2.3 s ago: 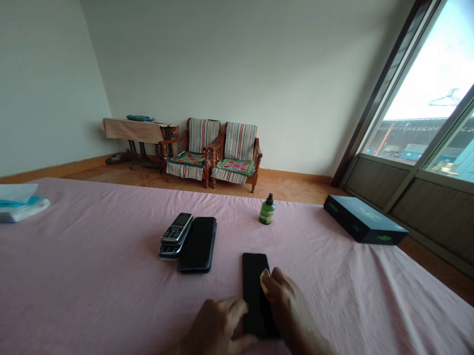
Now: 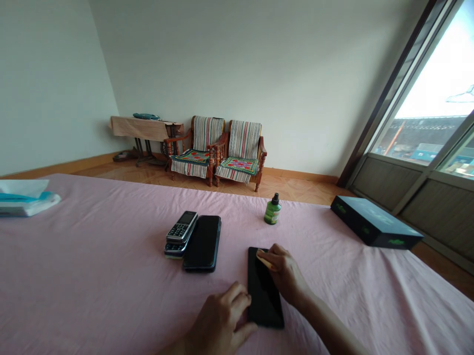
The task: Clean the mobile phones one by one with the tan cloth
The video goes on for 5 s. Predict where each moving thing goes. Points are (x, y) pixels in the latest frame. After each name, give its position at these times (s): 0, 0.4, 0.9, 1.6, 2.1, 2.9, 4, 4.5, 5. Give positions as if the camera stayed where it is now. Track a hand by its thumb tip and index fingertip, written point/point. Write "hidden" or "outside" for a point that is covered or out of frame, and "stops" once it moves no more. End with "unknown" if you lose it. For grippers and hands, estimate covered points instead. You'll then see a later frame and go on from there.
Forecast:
tan cloth: (264, 259) (260, 276) (262, 259) (259, 253) (261, 292) (255, 266) (279, 341) (273, 341) (308, 340)
left hand: (251, 331)/(257, 307) (251, 334)/(256, 308) (250, 336)/(256, 306) (251, 337)/(256, 307) (252, 334)/(255, 307) (254, 333)/(258, 303) (251, 336)/(257, 272) (250, 332)/(261, 291) (256, 332)/(261, 291)
right hand: (267, 262)/(256, 261) (263, 278)/(252, 275) (263, 259)/(252, 253) (261, 253)/(250, 247) (258, 293)/(250, 297) (263, 266)/(246, 267) (271, 338)/(260, 351) (262, 329)/(253, 347) (295, 333)/(282, 337)

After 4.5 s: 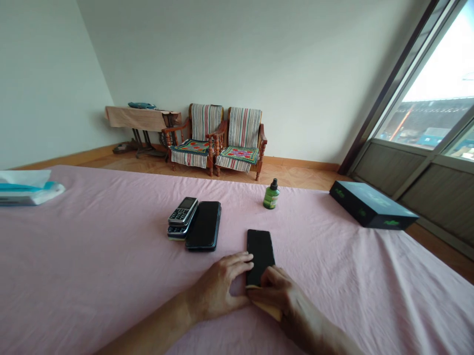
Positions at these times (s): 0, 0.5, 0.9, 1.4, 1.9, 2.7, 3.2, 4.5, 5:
tan cloth: (267, 306) (298, 305) (282, 281) (274, 234) (278, 261) (258, 306) (265, 312) (272, 245) (274, 260)
right hand: (257, 297)/(249, 311) (287, 299)/(276, 303) (276, 276)/(265, 276) (273, 233)/(262, 230) (275, 259)/(264, 262) (251, 296)/(250, 305) (260, 298)/(257, 307) (276, 247)/(268, 251) (280, 263)/(270, 264)

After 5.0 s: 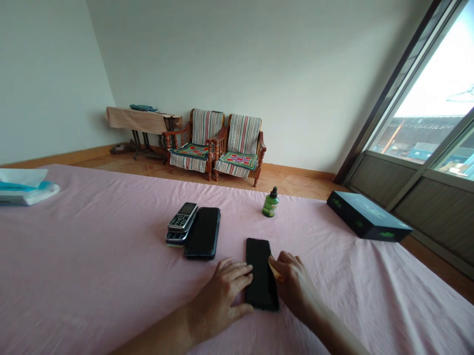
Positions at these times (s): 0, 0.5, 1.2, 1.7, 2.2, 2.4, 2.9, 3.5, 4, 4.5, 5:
black smartphone with blue back: (261, 273) (261, 275) (261, 275) (262, 272) (265, 274) (265, 275) (254, 271) (247, 259) stops
tan cloth: (275, 270) (256, 249) (253, 260) (259, 316) (285, 264) (286, 264) (274, 260) (252, 275) (261, 244) (262, 238) (255, 263)
left hand: (254, 316)/(260, 280) (254, 319)/(260, 281) (250, 316)/(251, 276) (246, 302)/(250, 267) (253, 315)/(260, 284) (252, 317)/(260, 280) (257, 323)/(256, 275) (239, 290)/(251, 280) (236, 290)/(252, 270) (236, 287)/(252, 272) (237, 285)/(252, 272)
right hand: (280, 274)/(270, 275) (262, 251)/(255, 252) (256, 259)/(247, 262) (256, 311)/(245, 319) (280, 263)/(271, 257) (280, 264)/(271, 257) (265, 255)/(258, 250) (256, 275)/(242, 256) (261, 241)/(251, 230) (261, 238)/(251, 227) (257, 263)/(246, 245)

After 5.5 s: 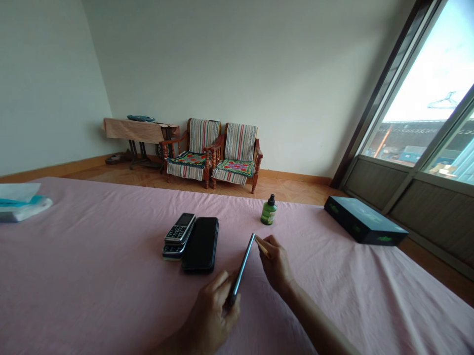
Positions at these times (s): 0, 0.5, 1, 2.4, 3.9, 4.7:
black smartphone with blue back: (241, 270) (242, 269) (244, 265) (243, 259) stops
tan cloth: (263, 248) (265, 242) (246, 285) (272, 248) stops
left hand: (236, 293)/(246, 290) (236, 291)/(245, 286) (238, 291)/(245, 293) (226, 273)/(241, 257) (222, 267)/(238, 252) (224, 265)/(239, 251)
right hand: (260, 249)/(249, 241) (263, 241)/(254, 232) (246, 283)/(232, 264) (267, 244)/(260, 237) (266, 249)/(267, 260) (267, 246)/(258, 248)

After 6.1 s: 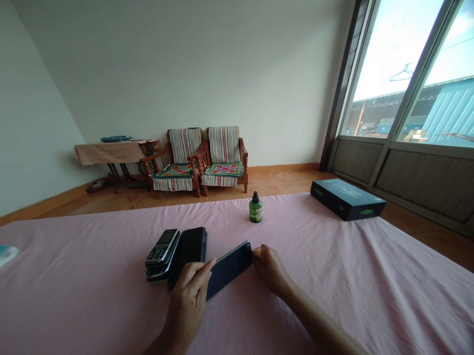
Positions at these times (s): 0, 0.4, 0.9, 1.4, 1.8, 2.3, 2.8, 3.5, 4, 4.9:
black smartphone with blue back: (227, 270) (222, 267) (224, 266) (244, 268) (244, 270) (244, 275) (243, 275) (240, 271) stops
tan cloth: (257, 253) (257, 253) (259, 263) (275, 255) (274, 257) (274, 258) (273, 256) (253, 276) (260, 249) (249, 272)
left hand: (209, 275)/(218, 259) (200, 270)/(208, 255) (203, 269)/(208, 256) (228, 304)/(238, 271) (231, 311)/(239, 274) (234, 314)/(242, 276) (223, 306)/(240, 276) (223, 302)/(240, 275) (227, 299)/(238, 276) (231, 295)/(240, 274)
right hand: (258, 259)/(257, 268) (251, 257)/(257, 268) (249, 252)/(251, 263) (264, 247)/(268, 256) (263, 248)/(267, 258) (264, 251)/(264, 259) (264, 251)/(264, 258) (252, 277)/(237, 265) (261, 250)/(252, 238) (253, 271)/(238, 253)

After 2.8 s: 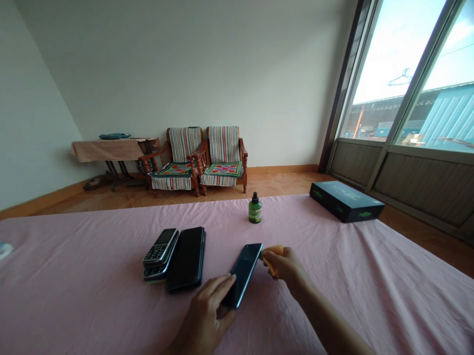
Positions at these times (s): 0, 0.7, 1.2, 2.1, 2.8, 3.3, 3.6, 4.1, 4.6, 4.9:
black smartphone with blue back: (242, 275) (239, 272) (238, 272) (237, 271) (238, 272) (237, 271) (240, 275) (232, 278) (225, 273) (227, 271)
tan cloth: (273, 257) (252, 276) (260, 250) (249, 272) (255, 258) (254, 257) (259, 252) (251, 265) (249, 302) (228, 317)
left hand: (221, 306)/(239, 277) (221, 303)/(239, 275) (226, 300)/(237, 276) (231, 296)/(240, 274) (230, 297)/(240, 279) (231, 298)/(240, 278) (221, 306)/(239, 277) (229, 295)/(230, 287) (226, 287)/(228, 280) (226, 287)/(226, 280)
right hand: (264, 251)/(264, 259) (252, 278)/(237, 265) (261, 250)/(252, 239) (252, 271)/(237, 253) (258, 261)/(246, 244) (256, 257)/(244, 243) (261, 254)/(252, 238) (246, 264)/(237, 268) (254, 294)/(242, 270) (242, 310)/(227, 280)

